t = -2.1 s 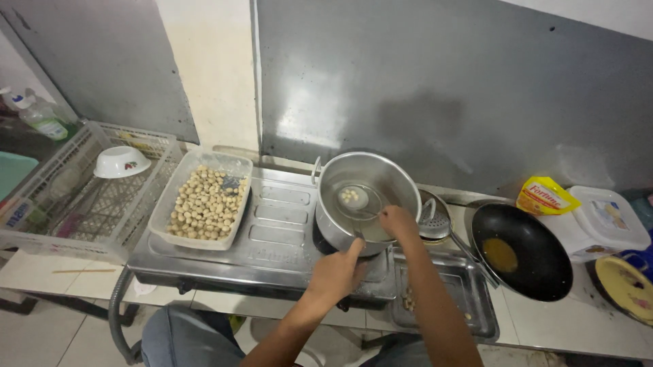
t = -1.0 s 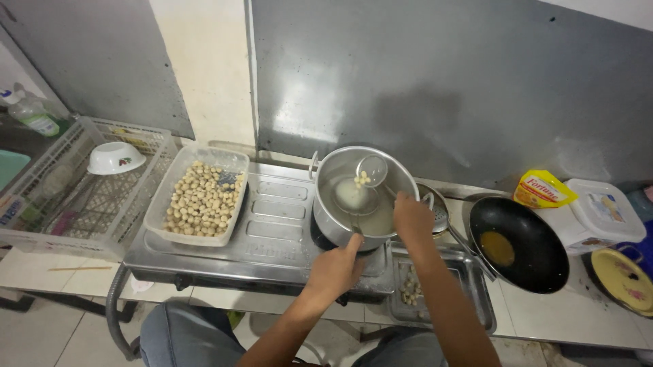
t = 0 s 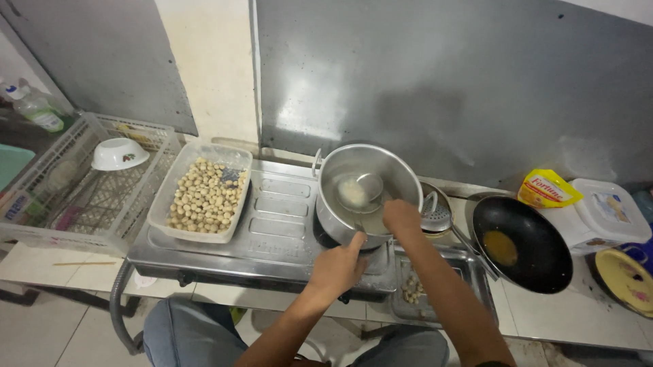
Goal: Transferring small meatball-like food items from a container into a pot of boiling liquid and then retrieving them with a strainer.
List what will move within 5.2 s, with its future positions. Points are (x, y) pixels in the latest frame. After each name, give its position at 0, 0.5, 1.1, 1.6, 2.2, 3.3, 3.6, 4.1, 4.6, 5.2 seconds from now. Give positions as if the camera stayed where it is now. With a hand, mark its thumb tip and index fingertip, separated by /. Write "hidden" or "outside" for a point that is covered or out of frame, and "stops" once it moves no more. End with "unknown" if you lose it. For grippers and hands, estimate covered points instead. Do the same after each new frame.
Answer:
small mesh strainer: (368, 188) (356, 193) (357, 195) (357, 193) (355, 193) (375, 171) (374, 175) (368, 193) (360, 192) (361, 190)
right hand: (390, 213)/(391, 210) (372, 211)/(378, 211) (379, 211)/(383, 211) (374, 210)/(379, 211) (378, 211)/(381, 209) (394, 197)/(397, 197) (394, 198)/(396, 198) (387, 213)/(388, 212) (374, 213)/(378, 212) (385, 212)/(385, 209)

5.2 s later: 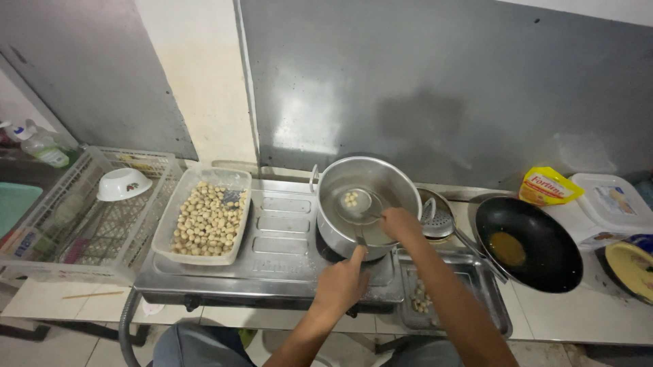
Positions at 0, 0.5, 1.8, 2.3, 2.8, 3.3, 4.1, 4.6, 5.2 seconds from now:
small mesh strainer: (358, 201) (364, 193) (374, 189) (366, 192) (366, 202) (357, 205) stops
right hand: (382, 220)/(383, 217) (386, 215)/(385, 213) (395, 212)/(396, 212) (390, 216)/(391, 218) (388, 225)/(388, 223) (376, 225)/(379, 224) (378, 223)/(380, 221) (380, 223)/(382, 221) (376, 223)/(375, 222)

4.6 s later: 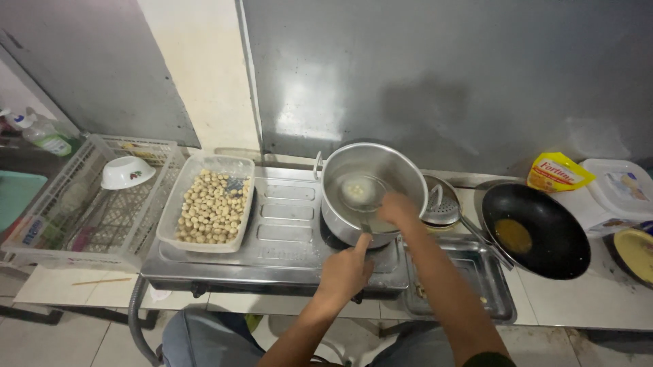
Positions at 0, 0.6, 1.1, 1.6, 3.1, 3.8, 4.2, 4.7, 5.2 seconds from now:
small batch of meatballs: (355, 191) (355, 190) (354, 189) (358, 188) (361, 188) (366, 184) (364, 186) (360, 189) (357, 190)

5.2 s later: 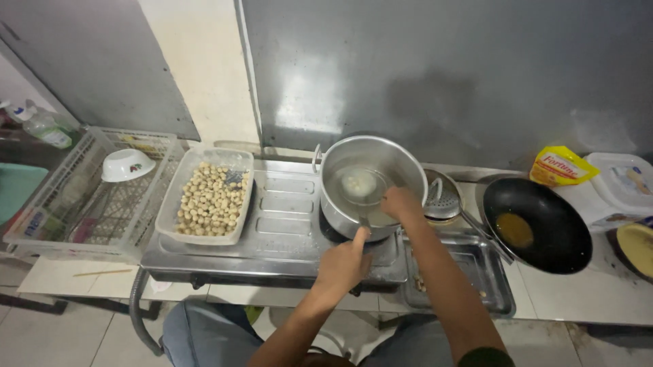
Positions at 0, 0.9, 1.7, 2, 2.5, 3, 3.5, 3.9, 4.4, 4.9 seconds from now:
small mesh strainer: (359, 183) (359, 183) (366, 178) (369, 166) (390, 176) (396, 174) (400, 170) (406, 174) (405, 140) (379, 166)
large mesh strainer: (362, 189) (361, 189) (364, 189) (362, 188) (359, 185) (367, 184) (367, 188) (370, 188) (373, 179) (366, 173)
small batch of meatballs: (356, 183) (356, 183) (355, 181) (357, 187) (360, 185) (366, 183) (367, 186) (373, 185) (376, 178) (366, 165)
left hand: (369, 256)/(365, 234) (368, 257)/(364, 233) (370, 257)/(366, 234) (369, 255)/(365, 233) (339, 218)/(332, 214) (334, 192)/(325, 198) (326, 190)/(308, 202) (308, 191)/(319, 211) (290, 207)/(304, 220) (294, 216)/(310, 229)
right hand: (386, 202)/(388, 201) (384, 198)/(384, 197) (393, 199)/(394, 195) (405, 196)/(407, 191) (420, 226)/(424, 224) (426, 229)/(425, 226) (422, 223)/(426, 223) (428, 228)/(431, 229) (425, 234)/(432, 216) (416, 243)/(417, 218)

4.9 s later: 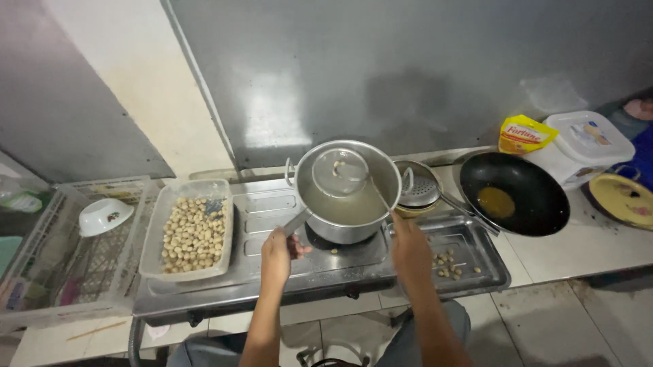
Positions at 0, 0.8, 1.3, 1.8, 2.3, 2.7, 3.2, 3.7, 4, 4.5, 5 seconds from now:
small mesh strainer: (350, 166) (360, 156) (371, 164) (414, 136) (486, 175) (442, 223) (418, 242) (414, 247) (422, 248) (424, 248) (421, 239)
large mesh strainer: (339, 175) (341, 172) (346, 177) (376, 159) (474, 200) (451, 226) (426, 239) (420, 236) (419, 232) stops
small batch of meatballs: (338, 168) (340, 177) (344, 181) (371, 164) (463, 205) (432, 236) (413, 247) (418, 256) (418, 269) stops
left hand: (276, 229)/(295, 240) (284, 234)/(300, 243) (289, 237)/(302, 246) (293, 224)/(310, 236) (382, 241)/(393, 257) (393, 260)/(398, 274) (389, 280)/(386, 267) (389, 268)/(383, 271) (394, 275)/(387, 278) stops
right hand: (398, 233)/(395, 210) (405, 229)/(406, 211) (399, 225)/(401, 210) (453, 212)/(453, 204) (512, 252)/(513, 243) (483, 278)/(476, 281) (460, 293)/(455, 297) (459, 300)/(457, 303) (461, 301)/(458, 302) (460, 302)/(456, 301) (451, 297)/(444, 293)

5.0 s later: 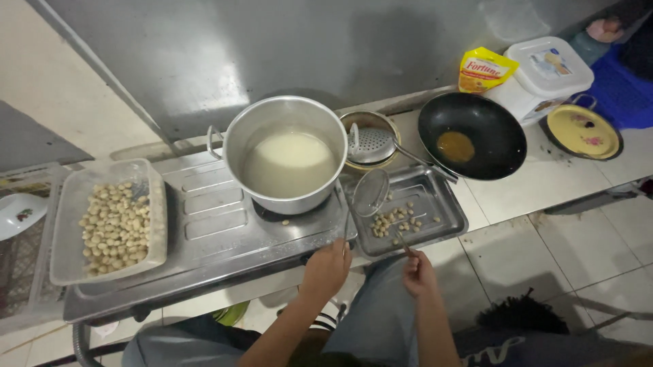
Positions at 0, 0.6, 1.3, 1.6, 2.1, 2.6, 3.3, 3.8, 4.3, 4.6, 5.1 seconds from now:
small mesh strainer: (382, 196) (387, 188) (434, 154) (417, 147) (405, 146) (402, 148) (395, 143) stops
large mesh strainer: (370, 193) (364, 201) (356, 153) (244, 111) (234, 158) (235, 143) (247, 164) (280, 167) (287, 174) (255, 152) (258, 163)
left hand: (349, 248)/(341, 250) (347, 251)/(341, 245) (280, 249)/(289, 257) (202, 219)/(202, 220) (214, 186)/(203, 188) (231, 180)/(220, 174) (250, 178)/(251, 195) (263, 185)/(271, 208) (215, 185)/(233, 202) (186, 173)/(196, 179) (212, 183)/(212, 176)
right hand: (415, 250)/(408, 247) (427, 250)/(420, 247) (446, 236)/(439, 234) (439, 228)/(432, 224) (435, 224)/(429, 223) (432, 223)/(425, 223) stops

